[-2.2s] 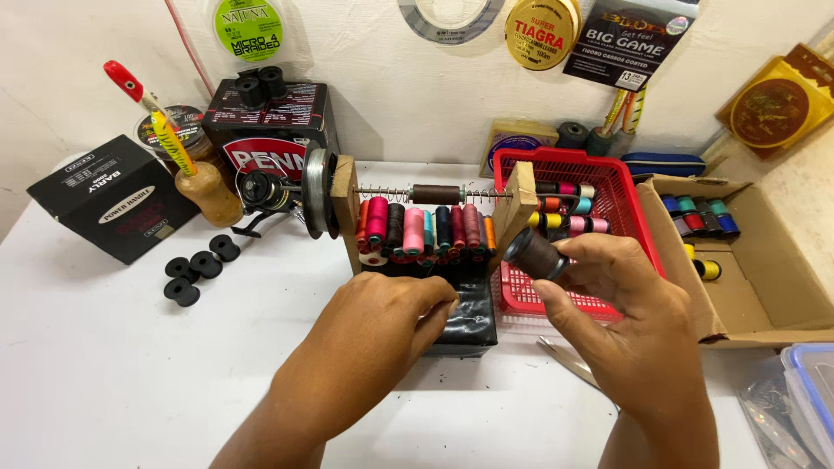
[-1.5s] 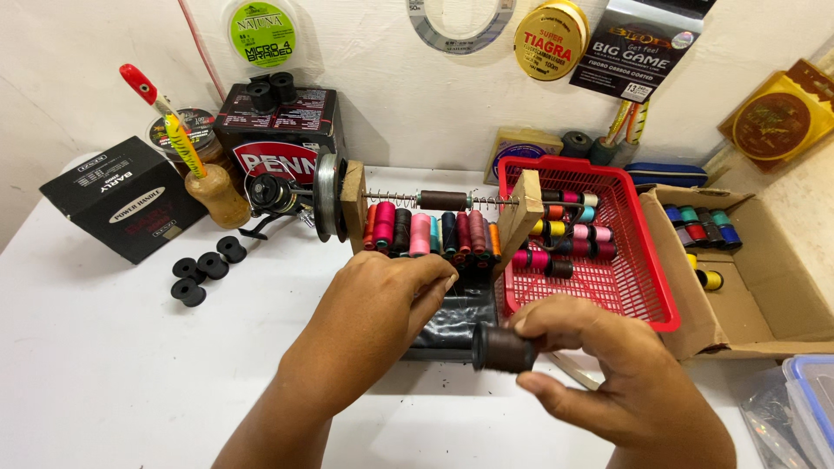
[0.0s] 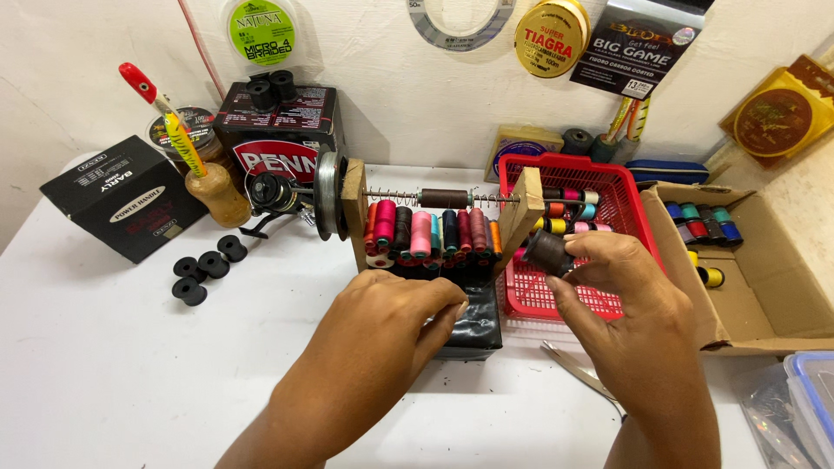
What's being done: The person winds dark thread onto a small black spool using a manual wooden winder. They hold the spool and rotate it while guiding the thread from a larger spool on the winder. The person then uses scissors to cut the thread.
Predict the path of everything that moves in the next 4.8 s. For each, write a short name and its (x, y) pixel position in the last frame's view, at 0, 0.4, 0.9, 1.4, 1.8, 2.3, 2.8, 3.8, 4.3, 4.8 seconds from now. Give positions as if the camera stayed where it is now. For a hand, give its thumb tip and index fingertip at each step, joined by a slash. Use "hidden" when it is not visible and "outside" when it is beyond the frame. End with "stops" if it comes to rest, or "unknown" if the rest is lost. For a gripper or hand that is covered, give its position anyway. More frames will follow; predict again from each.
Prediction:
small black spool of dark brown thread: (549, 253) (554, 245) (547, 257) (525, 290) (489, 365) (519, 270) (539, 253) (527, 262) stops
left hand: (457, 313)/(456, 313) (460, 313)/(464, 308) (465, 308)/(461, 313) (463, 299)/(459, 301) (448, 271)/(449, 268) (451, 316)/(448, 315) (455, 320)/(449, 323) (460, 302)/(453, 308) (463, 301)/(456, 306) (465, 299)/(462, 302)
right hand: (554, 286)/(570, 251) (558, 278)/(577, 240) (560, 286)/(576, 252) (550, 316)/(547, 278) (512, 385)/(499, 345) (530, 304)/(533, 268) (543, 288)/(564, 252) (546, 294)/(558, 254) (548, 278)/(540, 250) (559, 270)/(543, 254)

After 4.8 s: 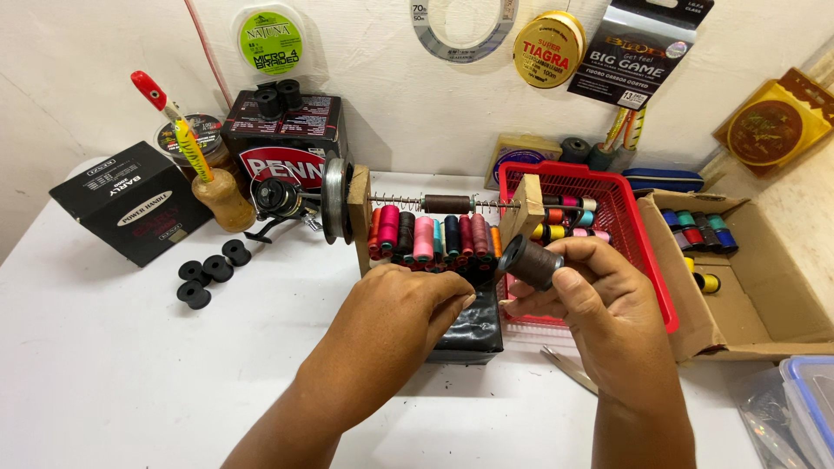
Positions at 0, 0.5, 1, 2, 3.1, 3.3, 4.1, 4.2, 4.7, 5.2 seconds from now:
small black spool of dark brown thread: (530, 263) (508, 332) (523, 269) (548, 246) (559, 238) (563, 238) (535, 278) (532, 283) (498, 311) (537, 254)
left hand: (468, 300)/(465, 303) (460, 278)/(461, 273) (459, 299)/(458, 302) (463, 305)/(454, 311) (458, 307)/(451, 311) (460, 304)/(450, 310) (461, 292)/(454, 297) (461, 290)/(455, 295) (455, 280)/(455, 279) (460, 305)/(457, 305)
right hand: (560, 271)/(544, 257) (535, 351)/(518, 311) (531, 299)/(533, 267) (552, 277)/(571, 243) (561, 272)/(583, 238) (564, 270)/(586, 236) (560, 298)/(555, 269) (557, 307)/(549, 274) (511, 344)/(509, 309) (541, 288)/(554, 250)

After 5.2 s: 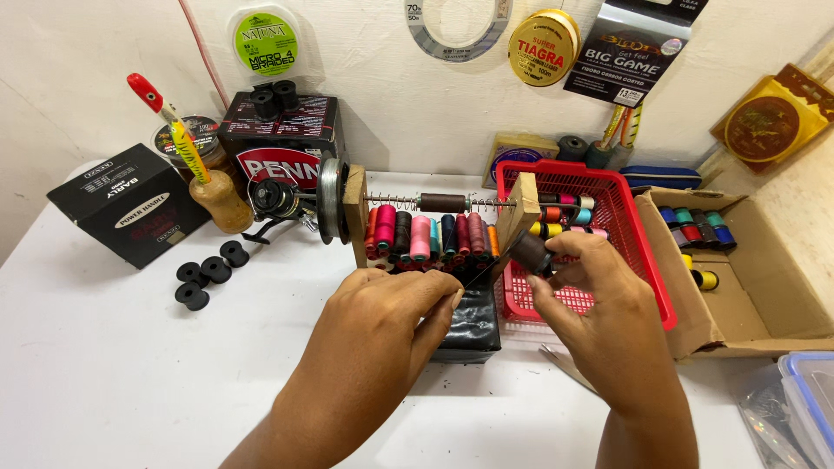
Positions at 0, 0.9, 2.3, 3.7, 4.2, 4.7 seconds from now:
small black spool of dark brown thread: (532, 253) (545, 247) (494, 315) (517, 270) (509, 271) (505, 272)
left hand: (455, 304)/(452, 304) (454, 296)/(447, 304) (453, 281)/(453, 277) (497, 300)/(495, 235) (492, 293)/(495, 250) (490, 291)/(491, 255)
right hand: (537, 287)/(549, 248) (556, 277)/(570, 247) (508, 347)/(505, 305) (539, 291)/(530, 260) (505, 303)/(508, 252) (502, 304)/(505, 252)

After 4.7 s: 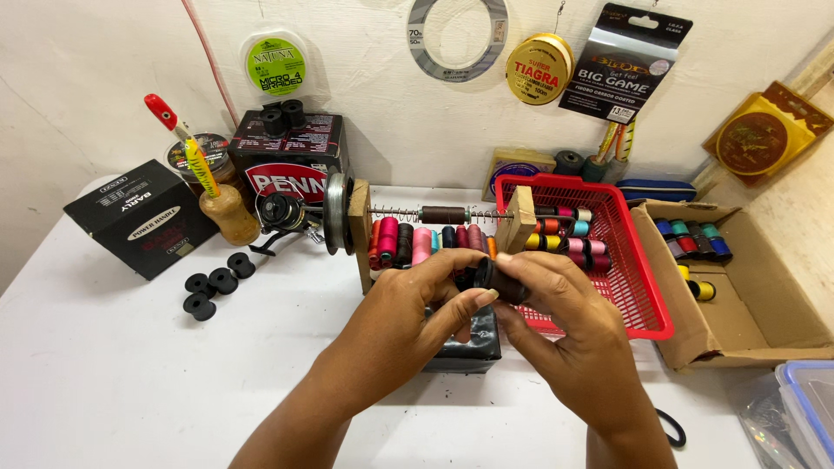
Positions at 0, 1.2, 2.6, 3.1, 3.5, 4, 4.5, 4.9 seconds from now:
left hand: (488, 298)/(488, 264) (480, 290)/(482, 263) (481, 288)/(484, 266) (480, 288)/(483, 271) (478, 285)/(484, 282) (479, 283)/(484, 289) (479, 278)/(481, 294) (470, 274)/(487, 283)
right hand: (499, 310)/(501, 261) (503, 309)/(491, 266) (509, 304)/(496, 259) (502, 310)/(493, 261) (500, 313)/(500, 263) (500, 312)/(498, 268) (500, 313)/(503, 256) (508, 299)/(512, 248)

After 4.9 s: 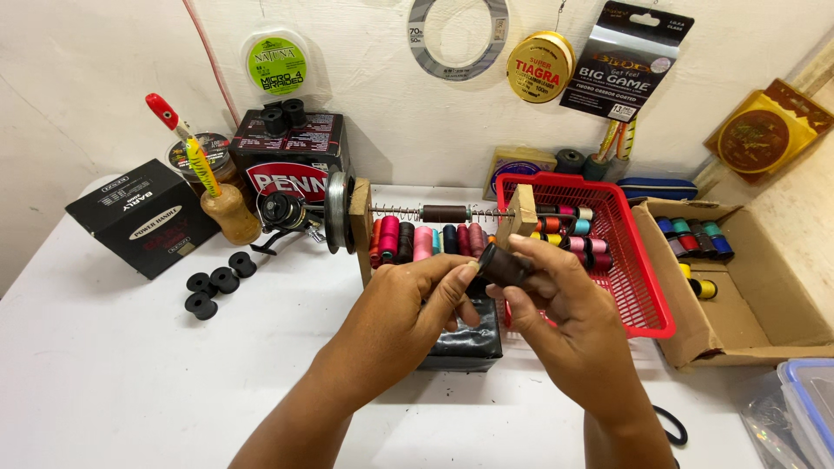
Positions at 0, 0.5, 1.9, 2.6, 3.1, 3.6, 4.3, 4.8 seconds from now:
small black spool of dark brown thread: (503, 266) (501, 272) (521, 262) (492, 303) (527, 263) (514, 278) (507, 285) (532, 262)
left hand: (472, 271)/(489, 281) (484, 289)/(491, 265) (483, 301)/(477, 311) (457, 273)/(456, 278) (467, 312)/(464, 315) (470, 308)/(469, 311) (456, 291)/(456, 295) (465, 319)/(461, 321)
right hand: (510, 297)/(514, 245) (515, 296)/(497, 258) (534, 285)/(536, 254) (501, 336)/(499, 297) (535, 291)/(539, 254) (524, 311)/(529, 267) (512, 318)/(512, 280) (538, 297)/(551, 255)

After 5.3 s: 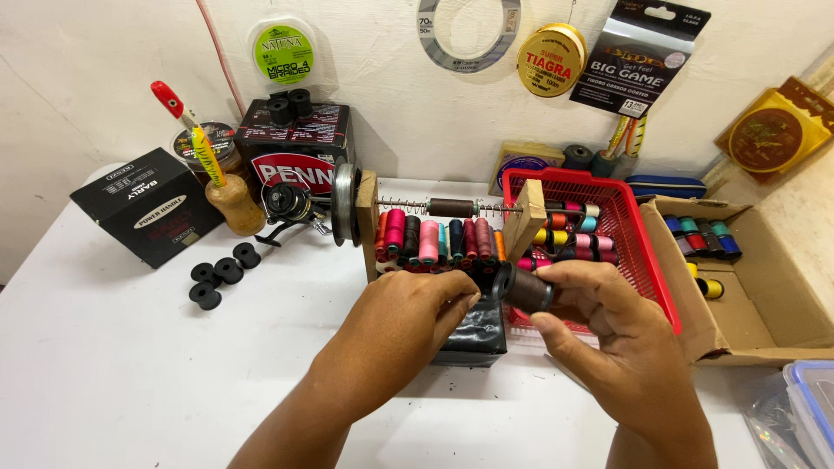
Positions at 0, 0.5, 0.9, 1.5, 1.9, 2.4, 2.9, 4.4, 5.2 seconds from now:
small black spool of dark brown thread: (525, 289) (504, 306) (535, 265) (536, 275) (513, 326) (517, 291) (536, 270) (519, 285) (511, 439)
left hand: (474, 301)/(470, 302) (465, 283)/(465, 284) (467, 315)/(464, 318) (474, 310)/(466, 318) (470, 290)/(467, 294) (467, 300)/(464, 306) (465, 320)/(459, 320) (480, 356)/(480, 371) (462, 387)/(454, 415)
right hand: (539, 323)/(539, 279) (511, 338)/(509, 303) (545, 298)/(548, 260) (546, 311)/(555, 268) (532, 360)/(527, 311) (523, 323)/(523, 285) (545, 302)/(549, 261) (536, 305)/(533, 282) (532, 442)/(507, 416)

